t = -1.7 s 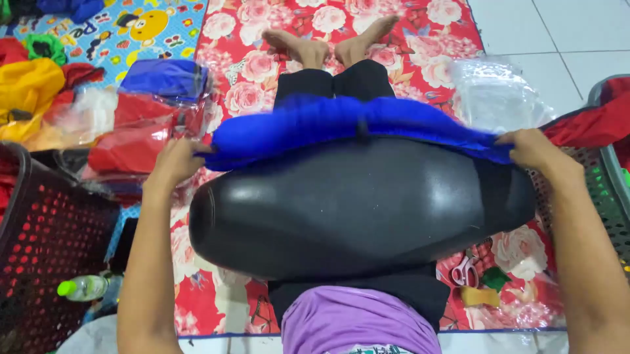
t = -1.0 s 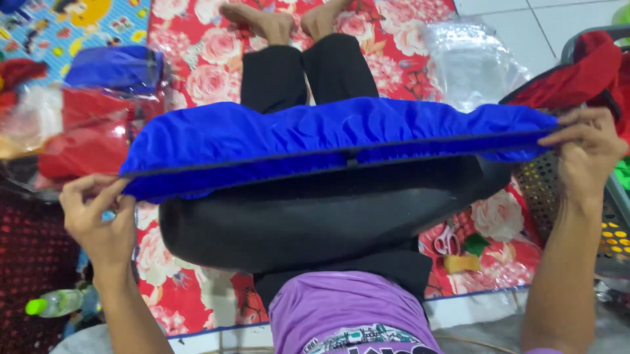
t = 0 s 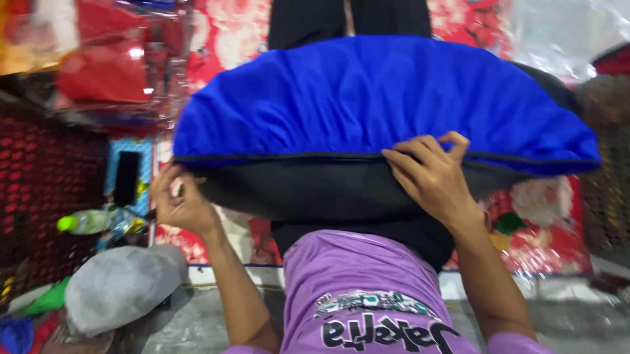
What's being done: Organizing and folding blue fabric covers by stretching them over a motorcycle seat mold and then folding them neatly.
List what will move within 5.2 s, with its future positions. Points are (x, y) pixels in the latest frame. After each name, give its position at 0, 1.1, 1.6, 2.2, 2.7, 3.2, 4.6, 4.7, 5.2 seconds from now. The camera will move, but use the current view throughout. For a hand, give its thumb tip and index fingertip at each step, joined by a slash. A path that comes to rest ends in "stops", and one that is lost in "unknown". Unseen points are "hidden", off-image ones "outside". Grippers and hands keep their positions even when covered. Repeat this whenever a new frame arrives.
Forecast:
blue fabric seat cover: (379, 101) (349, 101) (347, 101) (368, 95) (360, 98) (363, 99) (370, 98) (374, 98) (364, 101)
left hand: (183, 170)/(176, 167) (169, 153)/(164, 144) (158, 129)/(140, 141) (165, 141)/(161, 143) (168, 143)/(163, 142) (173, 149)/(177, 155) (391, 164)/(396, 158) (389, 162)/(398, 158) (388, 156)/(394, 159)
right hand: (391, 158)/(383, 155) (375, 156)/(372, 153) (375, 157)/(371, 154) (375, 154)/(370, 153) (380, 157)/(376, 151) (379, 160)/(373, 153) (393, 161)/(390, 148) (414, 161)/(413, 150) (565, 181)/(576, 172)

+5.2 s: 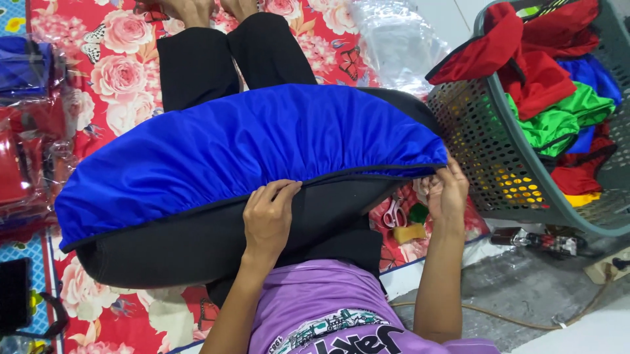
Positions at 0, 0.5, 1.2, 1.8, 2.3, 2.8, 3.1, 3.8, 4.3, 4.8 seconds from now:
blue fabric seat cover: (261, 143) (257, 137) (276, 135) (269, 134) (261, 136) (259, 134) (264, 135) (271, 133) (265, 136) (285, 134)
left hand: (293, 185)/(298, 186) (293, 186)/(297, 187) (288, 185)/(293, 182) (290, 185)/(292, 182) (296, 183)/(300, 182) (292, 187)/(305, 180) (308, 185)/(309, 177) (317, 177)/(325, 173) (315, 176)/(325, 171) (240, 197)/(236, 194)
right hand: (435, 167)/(439, 158) (431, 170)/(443, 159) (441, 164)/(439, 172) (437, 157)/(450, 146) (364, 170)/(363, 157) (363, 169)/(360, 166) (363, 171)/(360, 168) (363, 171)/(360, 166) (449, 158)/(456, 162) (432, 156)/(438, 157)

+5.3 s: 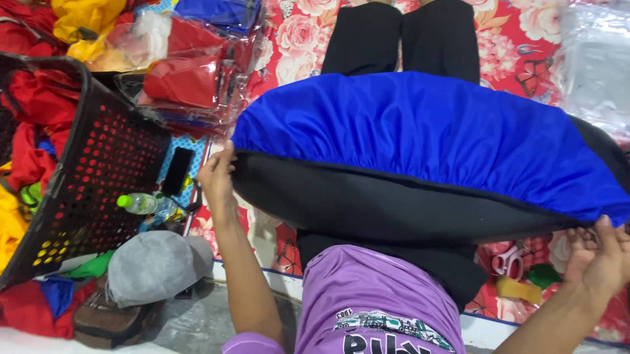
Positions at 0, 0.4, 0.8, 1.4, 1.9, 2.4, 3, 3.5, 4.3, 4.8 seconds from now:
blue fabric seat cover: (418, 128) (382, 133) (377, 133) (361, 128) (427, 121) (441, 131) (457, 133) (462, 136) (455, 134) (455, 136)
left hand: (229, 144)/(233, 155) (176, 173)/(183, 181) (167, 171)/(173, 185) (133, 101)/(137, 125) (572, 192)/(560, 165) (355, 176)/(356, 156) (374, 183)/(378, 175) (374, 186)/(378, 179) (400, 57)/(380, 72) (382, 64)/(370, 76)
right hand: (600, 220)/(608, 231) (563, 195)/(591, 198) (378, 185)/(376, 178) (358, 184)/(357, 180) (485, 168)/(511, 182) (552, 167)/(570, 170) (595, 203)/(609, 200) (571, 201)/(590, 199) (571, 198)/(578, 207) (569, 196)/(574, 205)

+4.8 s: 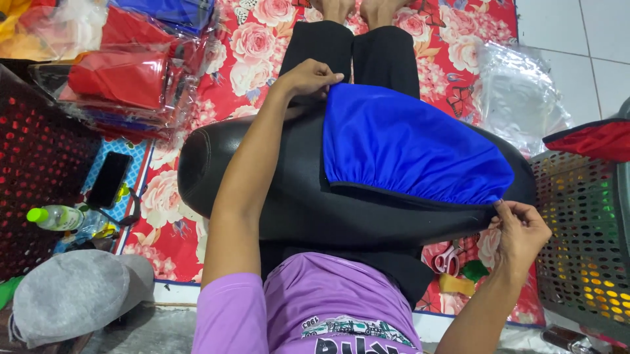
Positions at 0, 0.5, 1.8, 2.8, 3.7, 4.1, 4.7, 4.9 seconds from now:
left hand: (343, 75)/(332, 86) (338, 179)/(331, 165) (336, 186)/(338, 181) (406, 187)/(406, 186) (390, 191)/(395, 184) (400, 190)/(407, 184) (394, 192)/(406, 192) (398, 198)/(411, 192)
right hand: (497, 199)/(501, 206) (495, 203)/(501, 207) (510, 197)/(517, 196) (505, 201)/(515, 199) (495, 200)/(504, 198) (494, 200)/(502, 199) (489, 204)/(499, 199) (488, 201)/(495, 206)

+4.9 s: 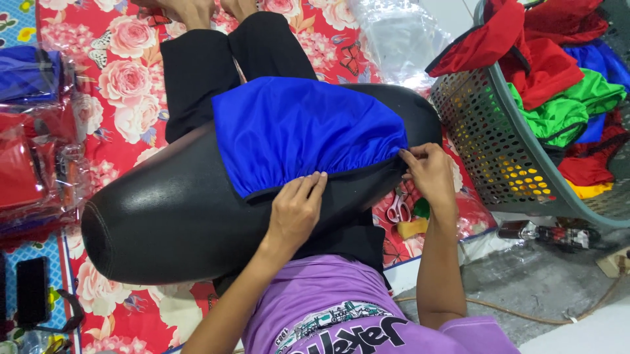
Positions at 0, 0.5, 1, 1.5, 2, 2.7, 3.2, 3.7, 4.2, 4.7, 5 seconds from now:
blue fabric seat cover: (303, 130) (315, 135) (313, 146) (296, 159) (295, 161) (305, 157) (304, 154) (303, 153) (301, 149) (299, 155) (301, 156)
left hand: (318, 186)/(326, 176) (313, 193)/(315, 181) (263, 172)/(272, 159) (291, 231)/(308, 219) (285, 241)/(297, 218) (290, 185)/(280, 195) (286, 193)/(277, 186) (283, 193)/(272, 181) (317, 199)/(307, 165) (319, 205)/(296, 170) (318, 205)/(295, 171)
right hand: (400, 151)/(409, 152) (419, 171)/(433, 175) (356, 230)/(361, 234) (314, 269)/(304, 268) (328, 230)/(313, 211) (307, 176)/(313, 165) (299, 155)/(302, 162) (294, 161)/(291, 158) (300, 171)/(286, 156) (299, 225)/(294, 179) (318, 241)/(306, 183)

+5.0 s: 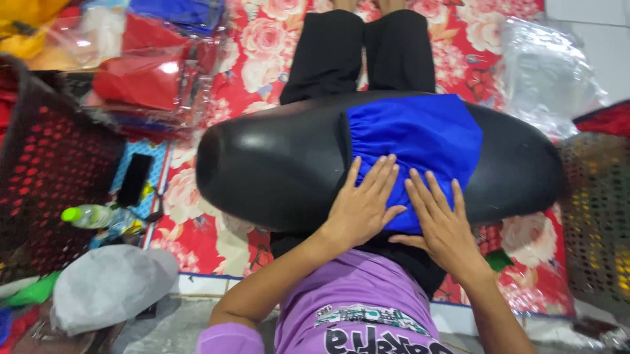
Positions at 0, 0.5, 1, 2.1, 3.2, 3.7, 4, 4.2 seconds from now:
left hand: (407, 207)/(399, 166) (410, 206)/(401, 164) (381, 211)/(400, 191) (382, 134)/(369, 134) (376, 131)/(361, 128) (373, 132)/(358, 132) (371, 132)/(358, 131) (364, 134)/(357, 130)
right hand: (391, 240)/(406, 181) (420, 225)/(412, 206) (442, 213)/(432, 202) (451, 135)/(453, 150) (401, 145)/(404, 116) (414, 134)/(415, 111) (430, 126)/(434, 105) (366, 165)/(370, 128)

